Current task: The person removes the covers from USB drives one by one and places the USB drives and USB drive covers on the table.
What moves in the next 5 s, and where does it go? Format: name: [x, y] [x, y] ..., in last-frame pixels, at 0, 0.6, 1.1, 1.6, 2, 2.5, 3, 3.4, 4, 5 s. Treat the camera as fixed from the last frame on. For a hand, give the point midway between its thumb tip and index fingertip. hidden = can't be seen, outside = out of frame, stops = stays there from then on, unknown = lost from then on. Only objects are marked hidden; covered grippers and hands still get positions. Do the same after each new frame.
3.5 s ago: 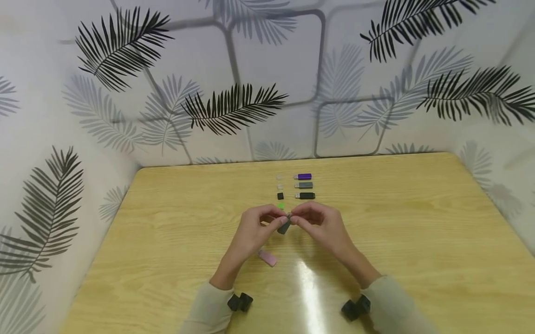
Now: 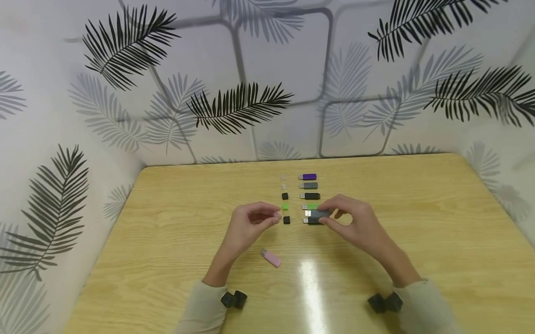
gray USB drive: [318, 214] [317, 219] [313, 225] [312, 229] [314, 232] stops
clear USB cap: [278, 216] [281, 223] [282, 229] [283, 231] stops
left hand: [280, 212] [283, 218] [285, 224] [285, 226] [287, 228] [288, 228] [287, 227] [280, 228] [269, 239] [269, 249]
right hand: [317, 213] [315, 216] [311, 222] [311, 226] [313, 228] [314, 230] [315, 230] [316, 225] [310, 224] [292, 240]

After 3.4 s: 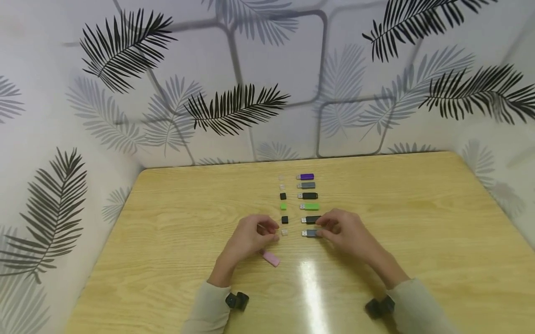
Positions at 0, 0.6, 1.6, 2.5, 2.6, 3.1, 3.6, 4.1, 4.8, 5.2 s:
pink USB drive: [271, 258] [271, 258] [275, 256] [303, 234] [302, 234] [302, 234] [301, 236] [301, 238] [300, 237] [318, 227]
clear USB cap: [263, 252] [263, 252] [265, 256] [291, 234] [291, 233] [291, 233] [289, 236] [290, 237] [289, 237] [262, 221]
left hand: [279, 228] [267, 239] [267, 248] [292, 230] [293, 229] [294, 230] [292, 232] [291, 233] [290, 233] [266, 219]
right hand: [314, 225] [308, 223] [290, 239] [302, 231] [303, 230] [303, 231] [301, 233] [301, 234] [300, 234] [317, 227]

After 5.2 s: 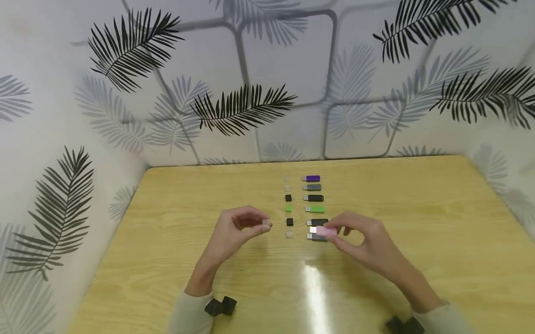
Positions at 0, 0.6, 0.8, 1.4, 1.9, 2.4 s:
pink USB drive: [324, 231] [326, 231] [324, 235] [320, 241] [319, 248] hidden
clear USB cap: [267, 224] [273, 230] [276, 234] [283, 243] [286, 245] hidden
left hand: [271, 221] [276, 225] [280, 227] [286, 238] [290, 240] unknown
right hand: [322, 230] [323, 229] [323, 230] [320, 238] [317, 242] unknown

